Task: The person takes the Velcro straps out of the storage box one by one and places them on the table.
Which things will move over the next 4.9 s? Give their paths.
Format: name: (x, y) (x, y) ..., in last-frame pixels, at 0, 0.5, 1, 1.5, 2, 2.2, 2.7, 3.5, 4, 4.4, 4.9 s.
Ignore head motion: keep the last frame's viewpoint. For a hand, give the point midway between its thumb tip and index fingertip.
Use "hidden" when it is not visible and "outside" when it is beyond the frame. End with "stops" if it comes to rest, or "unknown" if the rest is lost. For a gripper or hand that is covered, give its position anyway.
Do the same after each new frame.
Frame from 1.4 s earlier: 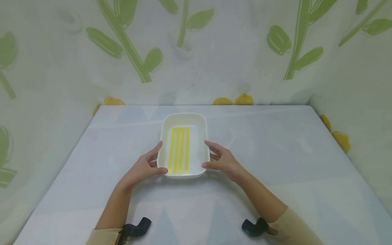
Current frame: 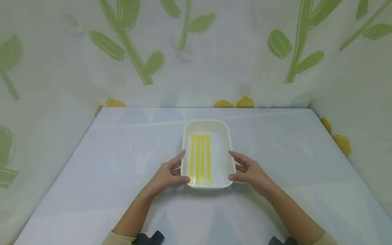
white plastic storage box: (208, 154) (212, 157) (217, 161) stops
yellow Velcro strap: (192, 159) (196, 161) (200, 165) (200, 165) (201, 164) (201, 164) (201, 164) (201, 164) (201, 164) (203, 165) (199, 160)
yellow Velcro strap: (198, 159) (201, 161) (206, 165) stops
left hand: (186, 165) (190, 168) (194, 172) (194, 168) (192, 167) (192, 165) stops
right hand: (228, 165) (233, 169) (239, 173) (241, 168) (242, 155) (236, 149) (214, 134) (199, 138) (201, 145) (201, 147) (197, 142)

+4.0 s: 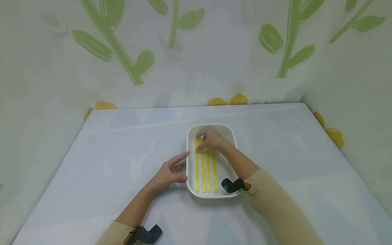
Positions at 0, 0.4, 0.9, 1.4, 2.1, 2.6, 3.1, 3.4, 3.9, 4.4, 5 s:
yellow Velcro strap: (197, 165) (197, 165) (193, 161) (192, 147) (194, 141) (200, 134) (211, 121) (220, 118) (240, 122) (252, 132) (252, 153)
right hand: (195, 144) (196, 147) (191, 142) (188, 126) (190, 124) (197, 117) (210, 107) (220, 106) (238, 110) (251, 121) (250, 142)

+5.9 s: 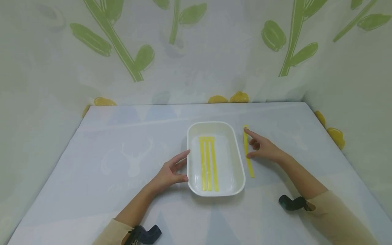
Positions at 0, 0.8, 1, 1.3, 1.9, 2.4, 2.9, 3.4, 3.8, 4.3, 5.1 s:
yellow Velcro strap: (247, 152) (248, 156) (243, 142) stops
right hand: (245, 143) (244, 147) (244, 145) (242, 141) (238, 129) (225, 121) (209, 120) (199, 131) (202, 139) (199, 143) (195, 144)

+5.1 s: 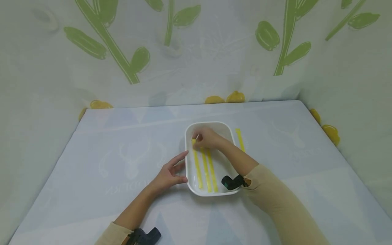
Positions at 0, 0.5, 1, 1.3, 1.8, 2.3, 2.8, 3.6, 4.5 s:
yellow Velcro strap: (197, 163) (194, 156) (196, 152) (196, 147) (197, 140) (204, 134) (219, 128) (244, 130) (257, 143)
right hand: (193, 144) (189, 134) (188, 130) (187, 128) (190, 123) (197, 114) (215, 108) (243, 111) (254, 126)

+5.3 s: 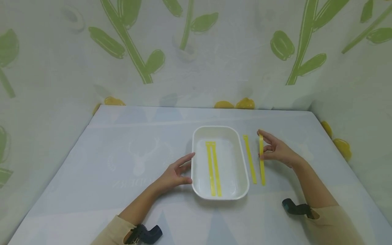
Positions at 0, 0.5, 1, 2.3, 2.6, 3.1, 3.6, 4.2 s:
right hand: (258, 144) (256, 147) (256, 151) (248, 144) (245, 141) (229, 135) (210, 140) (206, 143)

